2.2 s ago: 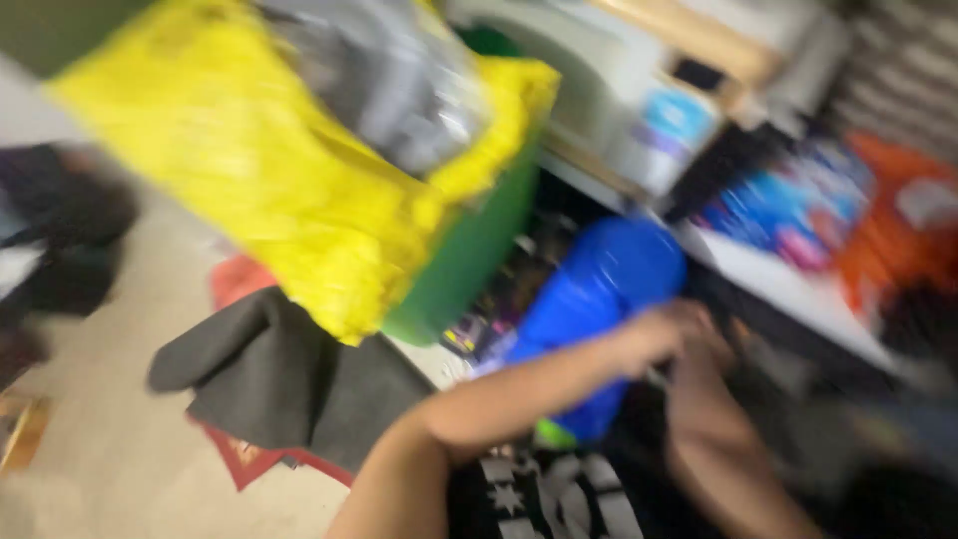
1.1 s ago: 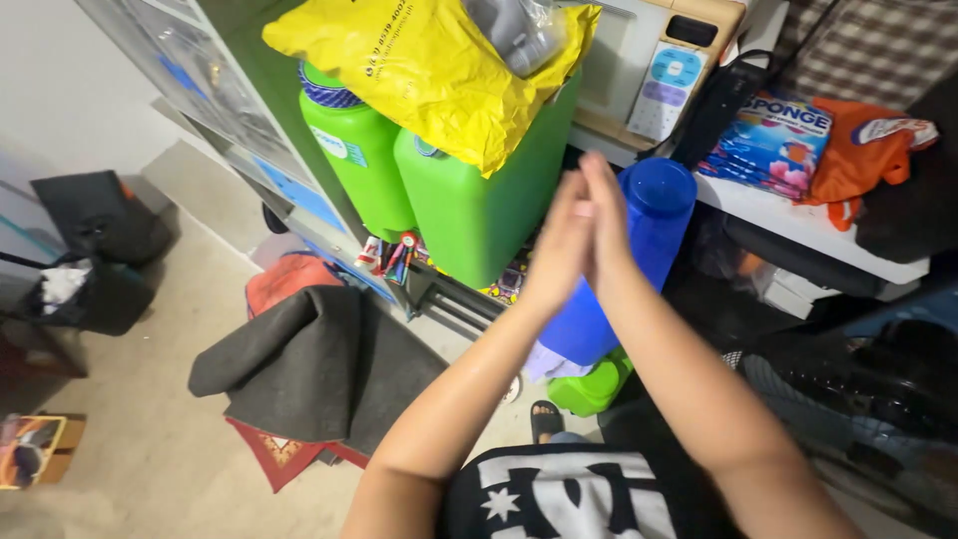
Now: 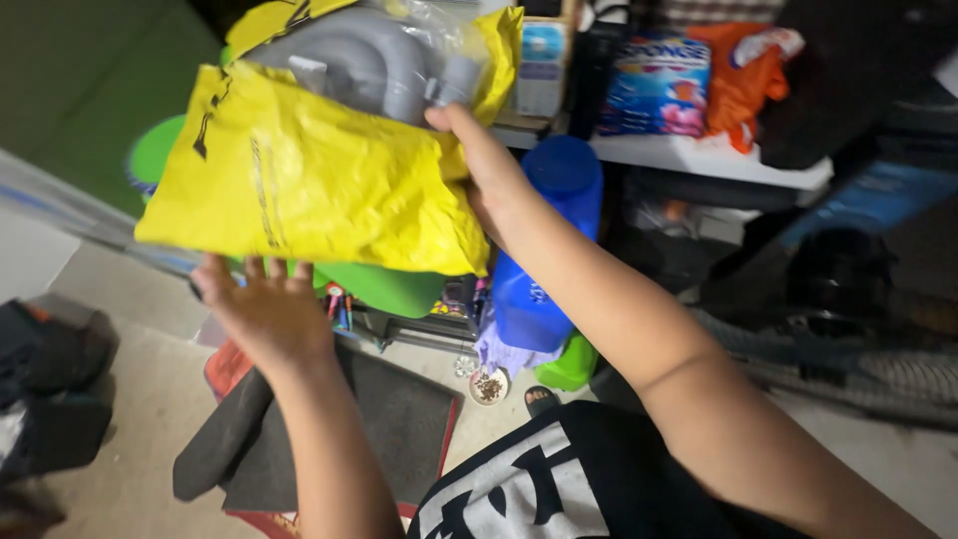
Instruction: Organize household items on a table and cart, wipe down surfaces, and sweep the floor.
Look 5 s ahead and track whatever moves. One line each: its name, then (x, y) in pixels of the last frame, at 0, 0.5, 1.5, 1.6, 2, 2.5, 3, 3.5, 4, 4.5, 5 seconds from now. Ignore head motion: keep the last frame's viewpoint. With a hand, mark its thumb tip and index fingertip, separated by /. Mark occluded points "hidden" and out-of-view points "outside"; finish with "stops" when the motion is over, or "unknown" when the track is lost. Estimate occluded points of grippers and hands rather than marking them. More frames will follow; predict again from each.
yellow plastic mailer bag with gray hose: (337, 150) (816, 72) (809, 10) (790, 17) (747, 41) (689, 14) (662, 50) hidden hidden hidden hidden
left hand: (200, 275)/(214, 233) (558, 147)/(543, 102) (724, 79)/(697, 41) (715, 89)/(662, 53) (699, 103)/(643, 71) (633, 94)/(584, 71) (557, 140)/(526, 138) (539, 175)/(541, 174) (495, 329)/(501, 317) (400, 412)/(415, 397) (278, 462)/(300, 446)
right hand: (435, 115)/(412, 125) (874, 82)/(848, 57) (827, 23)/(877, 41) (813, 22)/(860, 33) (742, 70)/(796, 22) (671, 40)/(698, 13) (597, 33)/outside (547, 123)/(546, 121) (493, 311)/(484, 308) (403, 400)/(404, 409) (284, 456)/(296, 461)

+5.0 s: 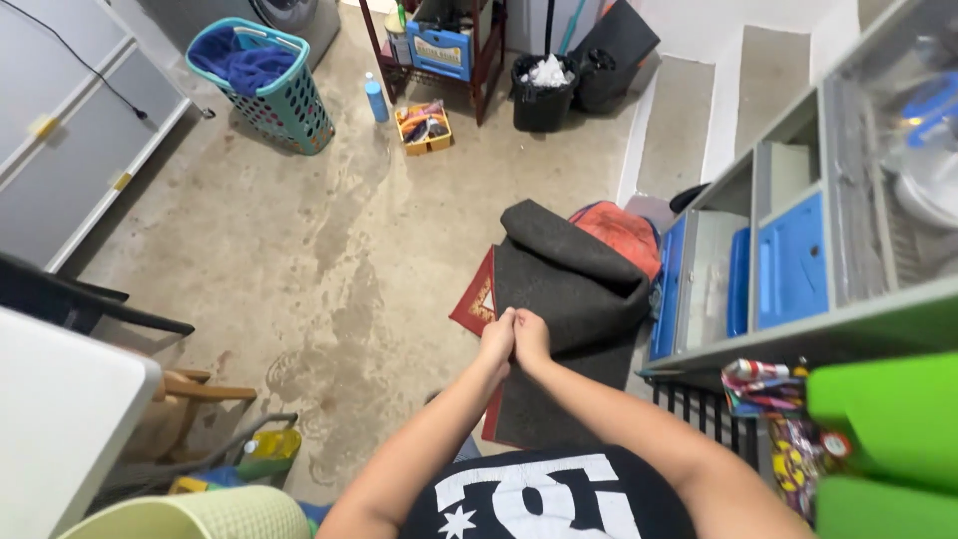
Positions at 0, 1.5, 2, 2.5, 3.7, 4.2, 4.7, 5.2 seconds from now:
turquoise broom: (572, 27) (572, 27) (572, 27) (572, 27) outside outside outside outside
black long-handled dustpan: (545, 51) (545, 51) (545, 51) (545, 51) outside outside outside outside
left hand: (509, 305)/(520, 316) (519, 48)/(520, 61) (546, 24)/(544, 32) (554, 1)/(551, 13) outside outside outside outside
right hand: (514, 309)/(510, 319) (580, 68)/(576, 72) (613, 51)/(614, 62) (639, 11)/(637, 17) outside outside outside outside

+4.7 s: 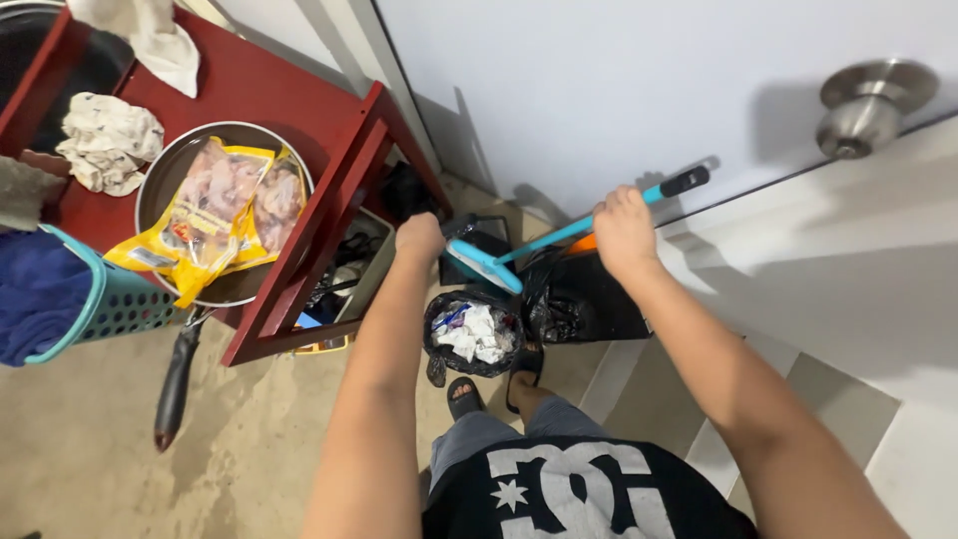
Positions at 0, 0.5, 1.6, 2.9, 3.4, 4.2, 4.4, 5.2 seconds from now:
turquoise broom: (569, 232) (599, 212) (638, 191) (653, 202) (656, 216) (617, 227) (592, 225) (516, 213)
left hand: (440, 239)/(433, 234) (424, 243)/(415, 239) (412, 294)/(405, 285) (411, 278)/(408, 281) (416, 226)/(415, 229) (409, 266)/(411, 275) (407, 267)/(411, 275) (396, 272)/(390, 270)
right hand: (603, 219)/(606, 217) (633, 215)/(636, 213) (662, 192)/(666, 195) (677, 206)/(669, 195) (680, 213)/(672, 200) (634, 234)/(631, 209) (596, 223)/(598, 206) (494, 215)/(501, 210)

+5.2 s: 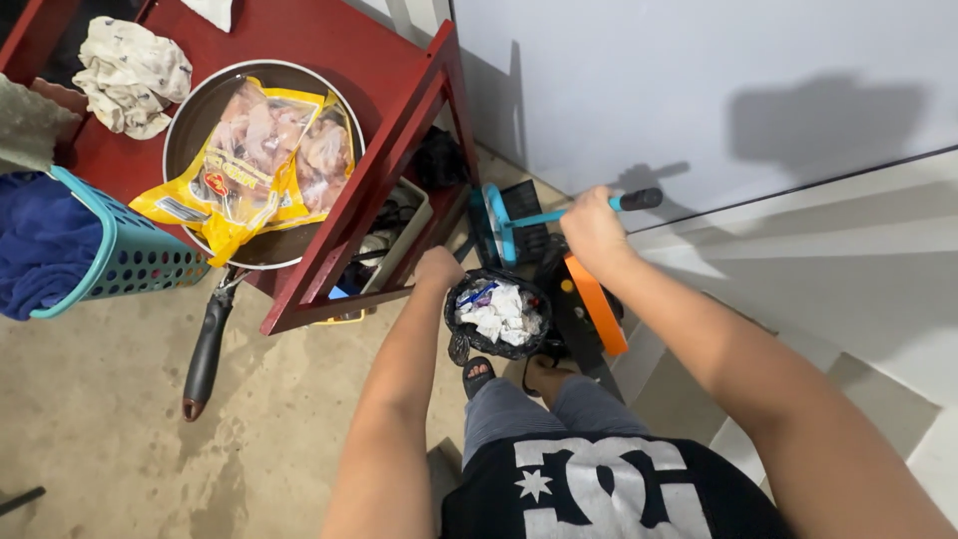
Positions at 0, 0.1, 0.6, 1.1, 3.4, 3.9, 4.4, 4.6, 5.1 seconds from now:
turquoise broom: (551, 217) (546, 215) (551, 209) (557, 219) hidden (715, 439) (707, 411) (686, 453) (704, 478)
black long-handled dustpan: (509, 222) (508, 220) (508, 217) (502, 228) (555, 511) outside outside outside outside
left hand: (455, 270)/(447, 267) (453, 269)/(447, 262) (455, 245)/(451, 244) (457, 240)/(451, 249) outside outside outside outside outside

